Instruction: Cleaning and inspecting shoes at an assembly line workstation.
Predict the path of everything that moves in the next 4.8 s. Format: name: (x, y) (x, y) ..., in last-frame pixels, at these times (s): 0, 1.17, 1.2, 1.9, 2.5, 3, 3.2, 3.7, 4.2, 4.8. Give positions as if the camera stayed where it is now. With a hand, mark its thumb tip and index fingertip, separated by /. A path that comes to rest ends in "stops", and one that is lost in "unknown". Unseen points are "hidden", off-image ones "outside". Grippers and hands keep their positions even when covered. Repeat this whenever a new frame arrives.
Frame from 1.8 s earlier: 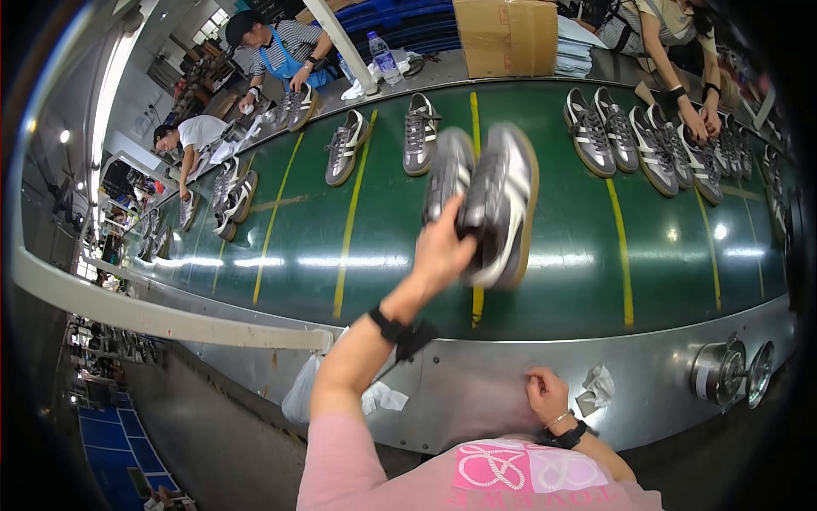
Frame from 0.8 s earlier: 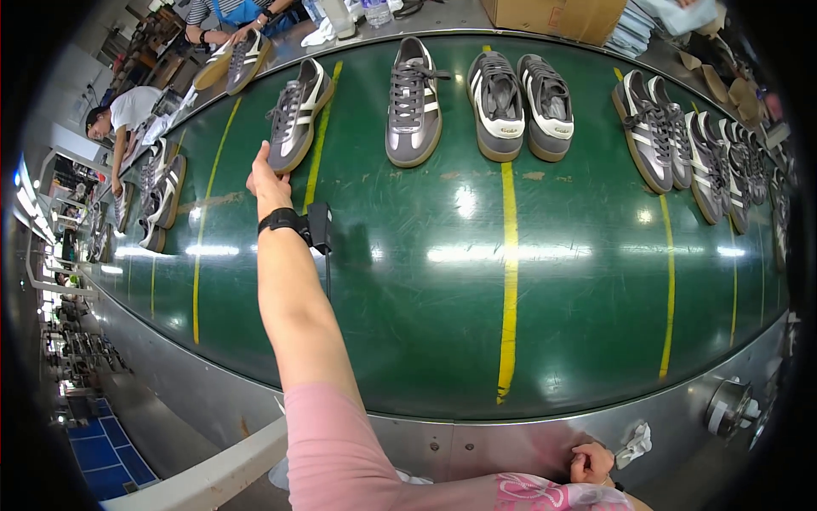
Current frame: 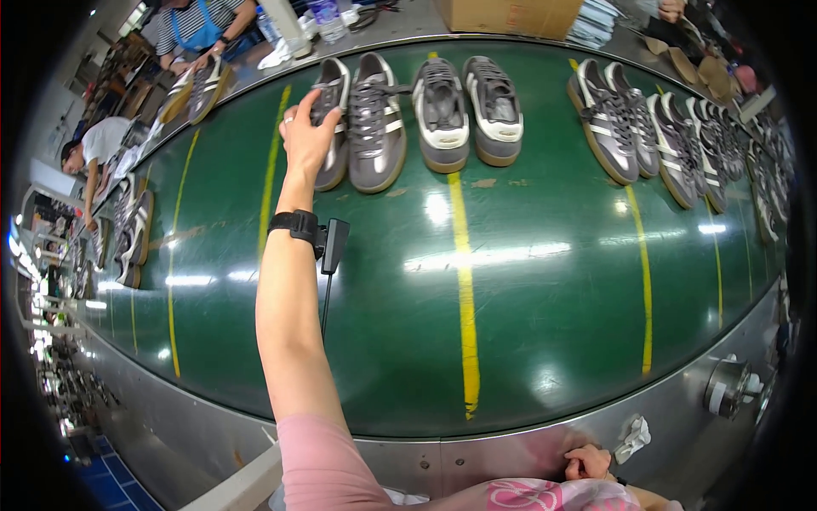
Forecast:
grey sneaker with white stripes: (328, 121) (376, 140) (387, 162) (594, 489) (539, 438) (649, 499) (678, 490) (678, 477) (683, 467) (694, 465)
grey sneaker with white stripes: (375, 123) (488, 227) (520, 267) outside outside stops
small white cleaning cloth: (633, 436) (633, 436) (633, 436) (633, 436) (633, 436) (652, 417) (713, 402) (766, 370) (766, 360) (693, 431)
left hand: (342, 114)/(317, 94) (375, 240)/(343, 228) (387, 269)/(357, 257) outside/(529, 500) (529, 368)/(501, 347) (644, 446)/(640, 424) (674, 447)/(670, 435) (676, 432)/(672, 422) (683, 417)/(674, 405) (691, 412)/(675, 410)
right hand: (575, 458)/(570, 455) (562, 446)/(560, 441) (561, 445)/(558, 440) (688, 434)/(692, 428) (700, 426)/(710, 410) (649, 424)/(651, 417) (709, 409)/(717, 401) (767, 368)/(770, 359) (767, 360)/(769, 353) (694, 431)/(702, 424)

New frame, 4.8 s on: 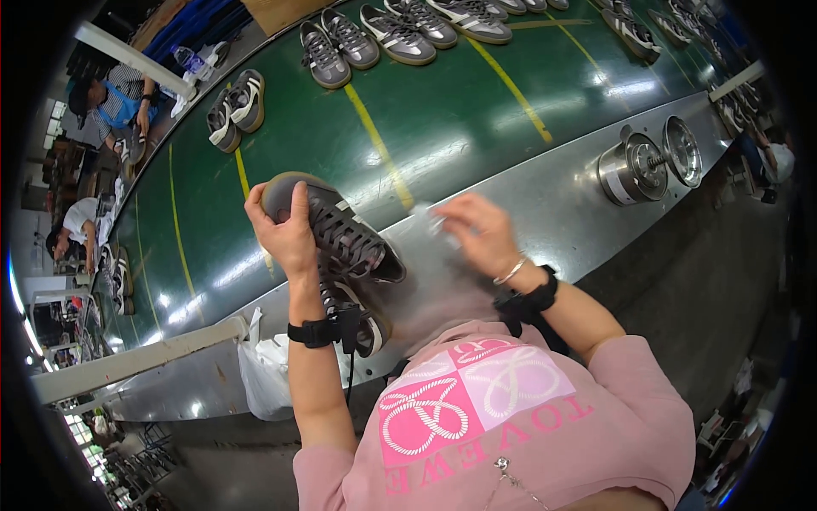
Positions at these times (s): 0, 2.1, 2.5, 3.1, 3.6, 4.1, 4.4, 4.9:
grey sneaker with white stripes: (334, 227) (338, 229) (340, 221) (349, 205) (358, 208) (339, 220) (386, 251) (417, 290)
grey sneaker with white stripes: (350, 310) (350, 310) (350, 310) (350, 310) (350, 310) (350, 310) (350, 310) (350, 276)
small white cleaning cloth: (435, 222) hidden hidden hidden hidden (434, 268) (467, 212) (457, 229)
left hand: (299, 184)/(267, 185) (345, 196)/(302, 193) (350, 191)/(308, 186) (352, 180)/(312, 175) (353, 182)/(312, 177) (295, 192)/(276, 196) (359, 205)/(347, 199) (327, 239)/(319, 241)
right hand: (448, 224)/(437, 211) (429, 289)/(426, 288) (429, 287)/(424, 283) (435, 289)/(427, 286) (442, 287)/(429, 279) (450, 269)/(437, 265) (478, 212)/(468, 202) (467, 227)/(459, 219)

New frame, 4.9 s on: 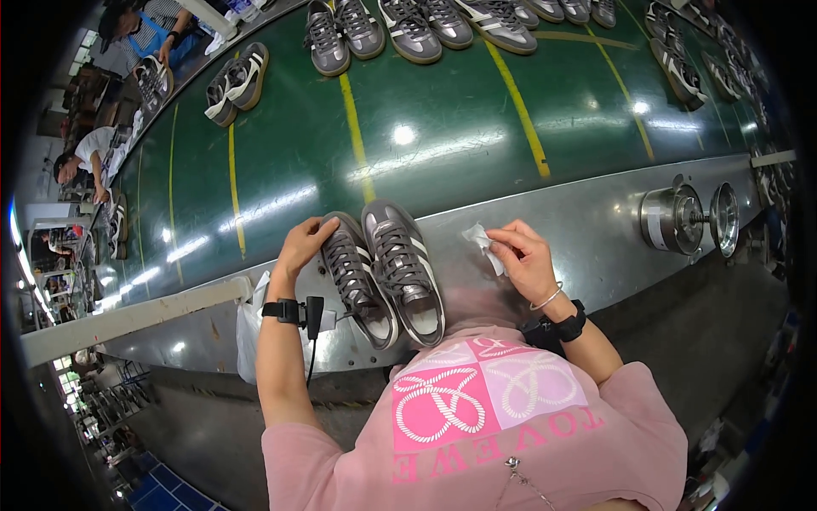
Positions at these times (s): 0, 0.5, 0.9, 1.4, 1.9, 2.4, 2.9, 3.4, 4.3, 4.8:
grey sneaker with white stripes: (356, 277) (335, 270) (341, 245) (366, 249) (389, 268) (384, 273) (385, 271) (385, 269) (344, 271) (358, 235)
small white cleaning cloth: (481, 243) (475, 256) (445, 266) hidden hidden hidden hidden hidden hidden (463, 268)
left hand: (336, 223)/(327, 221) (287, 204)/(280, 195) (283, 161)/(265, 159) (352, 142)/(308, 135) (375, 142)/(325, 133) (374, 145)/(322, 136) unknown
right hand: (494, 246)/(487, 235) (488, 258)/(480, 247) (463, 276)/(454, 266) (440, 294)/(423, 286) (436, 295)/(424, 285) (433, 303)/(424, 293) (424, 290)/(421, 286) (422, 294)/(415, 287) (435, 303)/(433, 299) (481, 277)/(466, 275)

